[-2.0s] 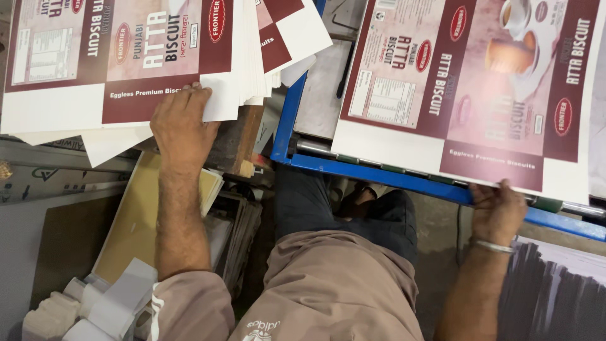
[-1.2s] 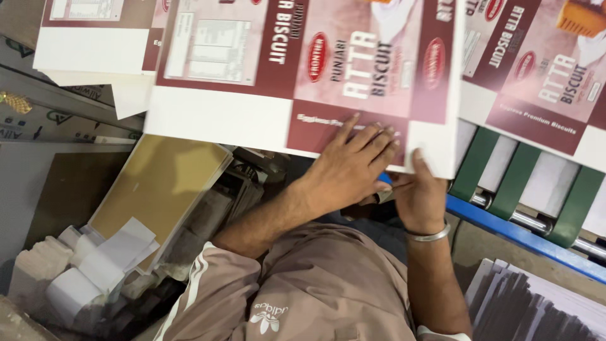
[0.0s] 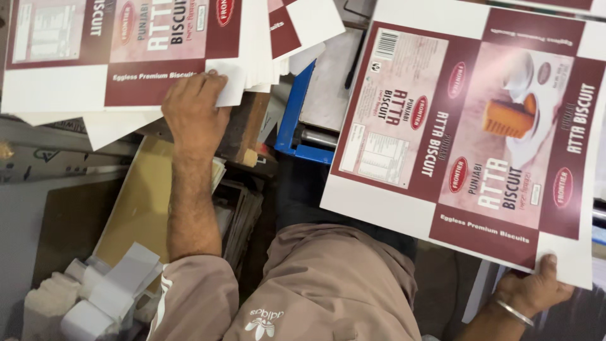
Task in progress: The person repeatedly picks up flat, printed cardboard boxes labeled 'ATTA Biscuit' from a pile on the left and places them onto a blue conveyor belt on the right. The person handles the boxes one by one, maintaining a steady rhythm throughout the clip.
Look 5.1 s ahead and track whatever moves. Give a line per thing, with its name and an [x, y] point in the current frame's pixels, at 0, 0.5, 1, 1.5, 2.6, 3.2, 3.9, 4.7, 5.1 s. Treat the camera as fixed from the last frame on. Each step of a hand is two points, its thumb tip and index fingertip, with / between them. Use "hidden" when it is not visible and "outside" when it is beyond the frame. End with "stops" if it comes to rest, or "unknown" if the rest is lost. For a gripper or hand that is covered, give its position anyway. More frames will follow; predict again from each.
flat printed biscuit carton: [469, 128] [478, 76] [491, 47] [491, 47] [491, 47] [491, 47] [491, 47] hidden hidden
flat printed biscuit carton: [123, 33] [123, 33] [109, 22] [196, 49] [480, 116] [476, 84] [461, 57] [461, 57] hidden
flat printed biscuit carton: hidden hidden hidden [118, 15] [118, 15] [118, 15] [236, 36] [362, 44] [474, 85]
left hand: [223, 93]/[223, 77] [226, 92]/[223, 80] [181, 85]/[179, 59] [285, 126]/[282, 101] [228, 79]/[225, 63] [229, 90]/[225, 72] [263, 88]/[261, 61] [306, 147]/[309, 108] [232, 97]/[235, 72]
right hand: [549, 252]/[563, 242] [542, 188]/[539, 190] [462, 184]/[451, 175] [387, 171]/[378, 148] [553, 243]/[567, 233] [547, 190]/[548, 187] [431, 190]/[423, 181] [450, 152]/[451, 148] [552, 199]/[575, 199]

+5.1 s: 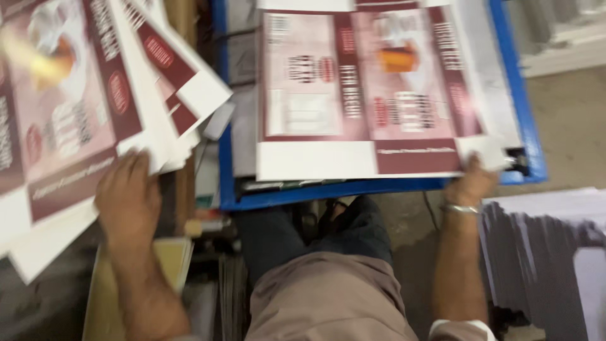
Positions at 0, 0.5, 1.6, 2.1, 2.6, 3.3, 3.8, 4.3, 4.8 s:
flat printed biscuit carton: [369, 85] [375, 119] [315, 74] hidden hidden hidden hidden hidden hidden
flat printed biscuit carton: [52, 99] [52, 99] [61, 190] [264, 100] [357, 101] [345, 105] [335, 62] stops
flat printed biscuit carton: hidden hidden [19, 167] [19, 167] [19, 167] [19, 167] [19, 167] [19, 167] outside
left hand: [153, 176]/[145, 153] [138, 181]/[132, 166] [241, 176]/[225, 153] [204, 186]/[171, 157] [154, 170]/[139, 160] [155, 164]/[128, 157] [160, 156]/[124, 148] [155, 155]/[122, 148] [83, 179]/[80, 162]
right hand: [472, 154]/[488, 147] [482, 191]/[489, 176] [310, 184]/[298, 167] [427, 138]/[429, 117] [492, 175]/[497, 163] [480, 159]/[475, 156] [430, 160]/[430, 154] [426, 162]/[428, 156] [378, 174]/[372, 165]

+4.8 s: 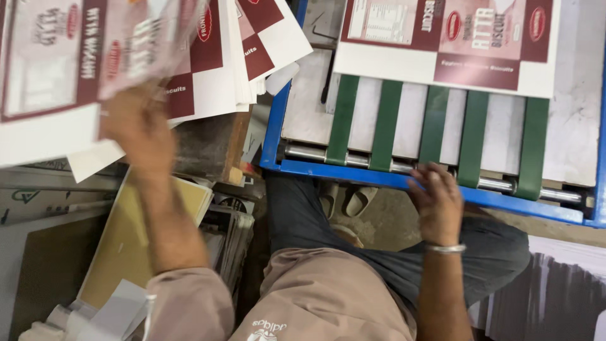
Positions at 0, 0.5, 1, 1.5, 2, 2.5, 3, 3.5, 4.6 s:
flat printed biscuit carton: [95, 52] [332, 65] [434, 105] [446, 65] [452, 15] [452, 15] [452, 15] hidden hidden
flat printed biscuit carton: [204, 66] [204, 66] [204, 66] [204, 66] [117, 40] [112, 54] [308, 65] [463, 79] [441, 30]
flat printed biscuit carton: hidden hidden hidden hidden hidden [89, 54] [89, 54] [89, 54] [110, 47]
left hand: [163, 100]/[164, 83] [312, 184]/[302, 150] [218, 112]/[210, 89] [221, 118]/[210, 94] [197, 118]/[192, 90] [172, 105]/[172, 87] [315, 183]/[309, 147] [215, 116]/[214, 95] [198, 114]/[195, 95]
right hand: [434, 176]/[429, 166] [458, 153]/[467, 138] [539, 217]/[552, 203] [554, 176]/[565, 168] [499, 146]/[490, 138] [401, 159]/[392, 148] [439, 147]/[438, 136] [555, 182]/[562, 176] [468, 165]/[460, 158]

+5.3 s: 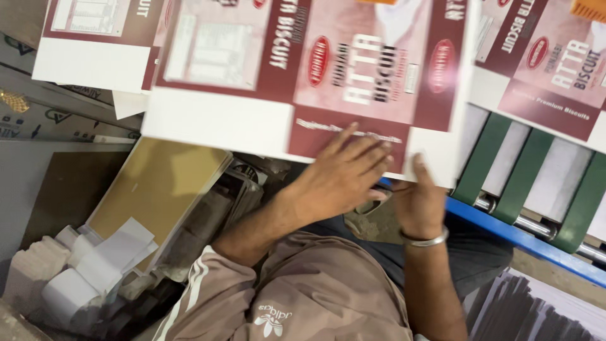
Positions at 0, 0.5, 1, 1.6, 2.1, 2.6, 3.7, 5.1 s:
flat printed biscuit carton: [308, 57] [496, 93] [494, 144] [518, 93] [524, 89] [524, 89] hidden hidden
flat printed biscuit carton: [95, 33] [95, 33] [95, 33] [95, 33] [185, 31] [376, 76] [488, 144] [530, 67]
flat printed biscuit carton: hidden hidden hidden hidden hidden [128, 40] [128, 40] [239, 18]
left hand: [379, 189]/[384, 153] [260, 101]/[259, 76] [268, 90]/[255, 63] [268, 87]/[255, 64] [262, 81]/[268, 50] [354, 163]/[352, 112] [275, 82]/[267, 57] [286, 98]/[292, 76]
right hand: [425, 161]/[425, 140] [575, 224]/[591, 212] [557, 283]/[577, 270] [545, 209]/[539, 208] [459, 191]/[450, 177] [501, 173]/[503, 157] [557, 281]/[577, 267] [435, 180]/[428, 162]

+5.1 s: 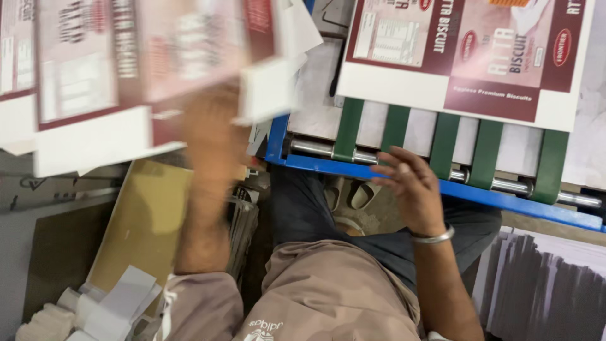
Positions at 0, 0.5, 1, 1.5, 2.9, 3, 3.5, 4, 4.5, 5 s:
flat printed biscuit carton: [161, 57] [383, 60] [473, 81] [460, 100] [446, 34] [446, 34] [446, 34] hidden hidden hidden
flat printed biscuit carton: [17, 62] [17, 62] [17, 62] [17, 62] [208, 81] [210, 82] [192, 87] [116, 74] [123, 55] [122, 60]
flat printed biscuit carton: hidden hidden hidden hidden hidden hidden [296, 82] [442, 65] [466, 81] [444, 38]
left hand: [237, 117]/[235, 96] [280, 140]/[264, 102] [217, 99]/[213, 84] [222, 108]/[208, 86] [335, 175]/[332, 143] [338, 184]/[336, 143] [203, 160]/[197, 152] [119, 145]/[109, 130] [230, 109]/[217, 88] [224, 109]/[212, 87]
right hand: [402, 165]/[393, 149] [496, 154]/[510, 139] [561, 201]/[567, 191] [554, 214]/[560, 202] [352, 199]/[344, 149] [355, 203]/[348, 145] [369, 152]/[374, 132] [546, 188]/[561, 174] [562, 201]/[575, 187] [507, 158]/[497, 151]

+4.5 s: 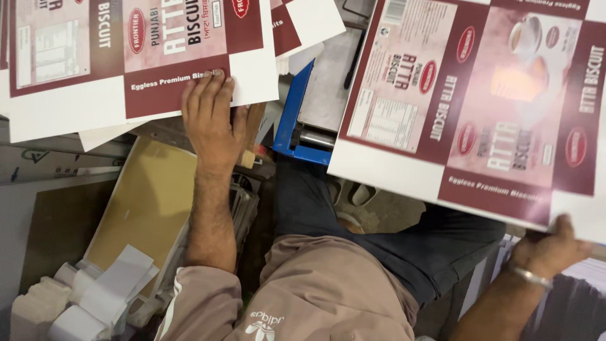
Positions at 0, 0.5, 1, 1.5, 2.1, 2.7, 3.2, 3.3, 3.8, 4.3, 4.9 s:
flat printed biscuit carton: [137, 40] [136, 45] [245, 73] [439, 68] [470, 132] [481, 74] [477, 45] [477, 45] [477, 45] hidden hidden
flat printed biscuit carton: [483, 90] [465, 46] [465, 46] hidden hidden hidden hidden hidden hidden hidden hidden
flat printed biscuit carton: [35, 66] [35, 66] [35, 66] [35, 66] [35, 66] [35, 66] [125, 12] [123, 23] [215, 85] [438, 70] [470, 123]
left hand: [241, 102]/[230, 80] [235, 102]/[224, 79] [332, 151]/[335, 131] [267, 97]/[248, 56] [233, 94]/[227, 74] [232, 92]/[225, 77] [185, 95]/[181, 70] [191, 104]/[187, 80] [328, 163]/[332, 133] [260, 109]/[241, 69] [217, 97]/[221, 81]
right hand: [564, 216]/[578, 203] [513, 170]/[503, 162] [387, 169]/[377, 143] [553, 183]/[555, 170] [537, 250]/[552, 234] [541, 183]/[539, 178] [469, 196]/[461, 185] [462, 194]/[454, 182] [374, 179]/[367, 157] [551, 182]/[559, 167] [554, 243]/[568, 232]

